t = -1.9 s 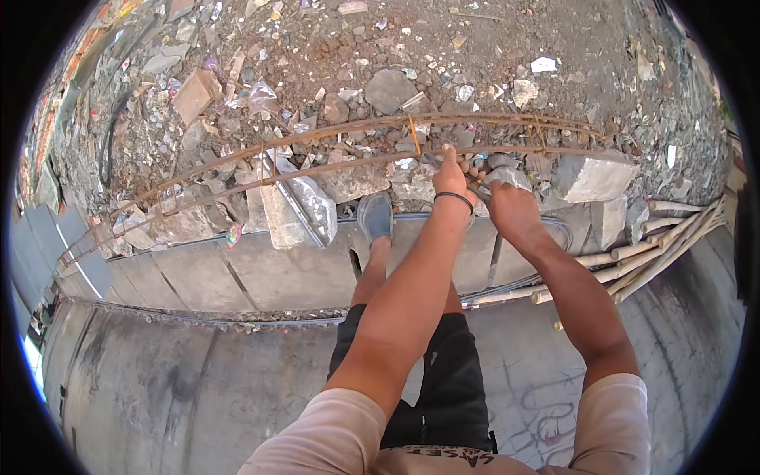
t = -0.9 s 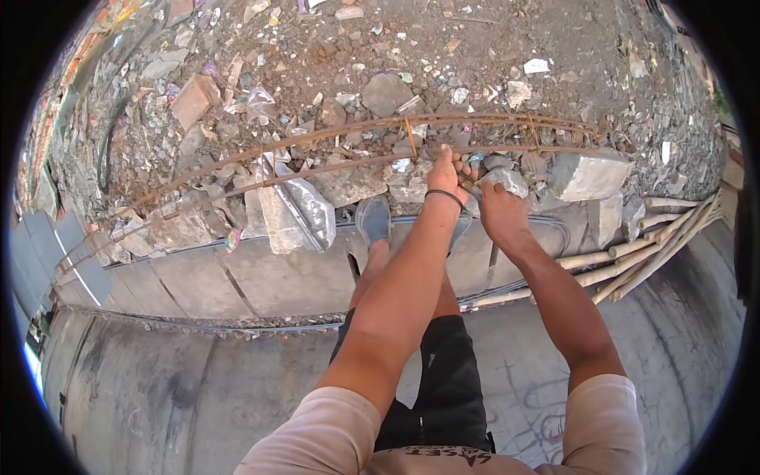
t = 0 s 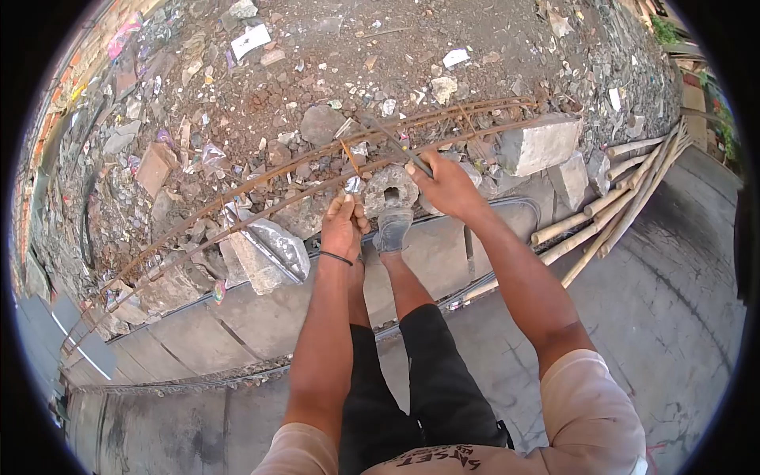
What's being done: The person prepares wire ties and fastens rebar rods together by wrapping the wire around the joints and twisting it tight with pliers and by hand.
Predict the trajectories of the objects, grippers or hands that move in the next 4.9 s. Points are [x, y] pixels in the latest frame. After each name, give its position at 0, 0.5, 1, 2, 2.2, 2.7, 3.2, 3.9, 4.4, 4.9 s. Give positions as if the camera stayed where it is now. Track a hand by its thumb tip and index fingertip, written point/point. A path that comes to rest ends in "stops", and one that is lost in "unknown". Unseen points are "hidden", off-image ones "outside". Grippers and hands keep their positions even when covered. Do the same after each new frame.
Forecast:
metal pliers with yellow-marked handles: [401, 147] [401, 70] stops
thin wire tie: hidden [367, 177] [370, 145] [385, 137] [382, 129] [378, 138] [372, 142] [352, 133] [346, 140] [351, 137]
left hand: [351, 198]/[358, 199] [367, 179]/[377, 180] [340, 141]/[336, 140] [346, 146]/[342, 140] [350, 145]/[349, 138] [355, 147]/[349, 140] [355, 143]/[350, 141] [340, 124]/[336, 135] [336, 137]/[326, 144] [341, 130]/[334, 132]
right hand: [412, 172]/[424, 171] [379, 175]/[378, 171] [406, 159]/[407, 157] [426, 126]/[428, 137] [422, 107]/[421, 116] [407, 131]/[410, 135] [399, 143]/[404, 146] [377, 150]/[378, 147] [355, 145]/[354, 150] [358, 147]/[356, 152]

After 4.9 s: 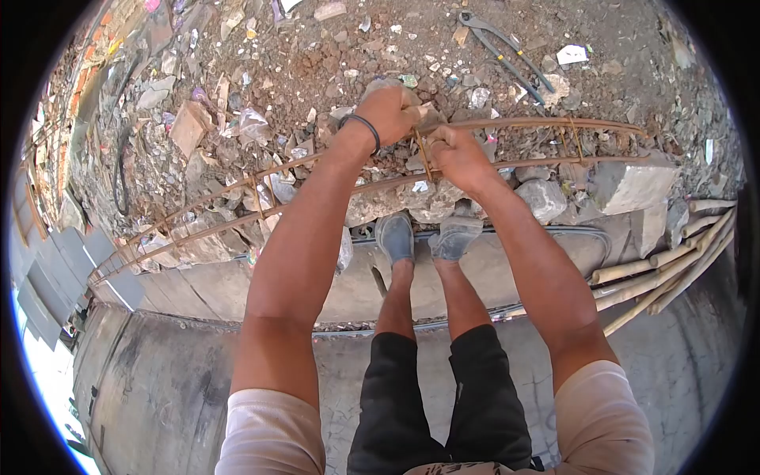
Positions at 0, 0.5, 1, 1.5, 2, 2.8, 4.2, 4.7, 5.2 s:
thin wire tie: [424, 131] [417, 131] [417, 133] [463, 172] [460, 207] [444, 250] [430, 278] [439, 332] [452, 218]
left hand: [411, 119]/[402, 119] [403, 124]/[402, 127] [408, 130]/[400, 127] [448, 169]/[442, 142] [448, 208]/[450, 193] [411, 251]/[420, 239] [420, 269]/[404, 271] [429, 327]/[429, 328] [437, 200]/[441, 214]
right hand: [431, 147]/[428, 152] [430, 148]/[420, 137] [430, 149]/[426, 147] [489, 184]/[485, 176] [475, 216]/[469, 204] [473, 256]/[460, 249] [442, 290]/[457, 308] [451, 334]/[430, 354] [467, 232]/[468, 247]

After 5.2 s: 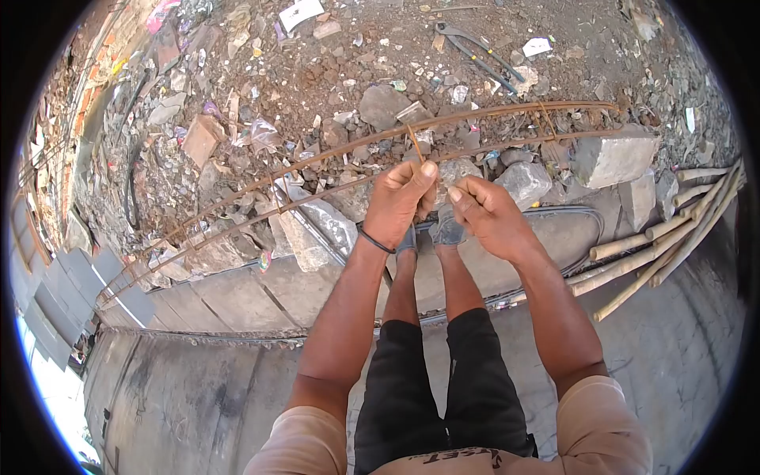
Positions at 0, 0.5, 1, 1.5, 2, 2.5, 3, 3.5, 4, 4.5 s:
thin wire tie: [443, 183] [423, 126] [415, 124] [411, 126] [415, 130] [410, 125] [403, 119] [402, 124] hidden hidden
left hand: [429, 170]/[434, 182] [398, 111]/[392, 112] [398, 112]/[393, 121] [399, 111]/[394, 111] [405, 133]/[391, 124] [414, 135]/[402, 121] [411, 128]/[404, 124] stops
right hand: [456, 192]/[459, 206] [459, 145]/[459, 142] [437, 139]/[437, 136] [427, 139]/[425, 133] [429, 139]/[426, 134] [426, 125]/[424, 121] [411, 113]/[400, 108] [420, 130]/[417, 126] [417, 103]/[403, 89] [490, 76]/[490, 61]

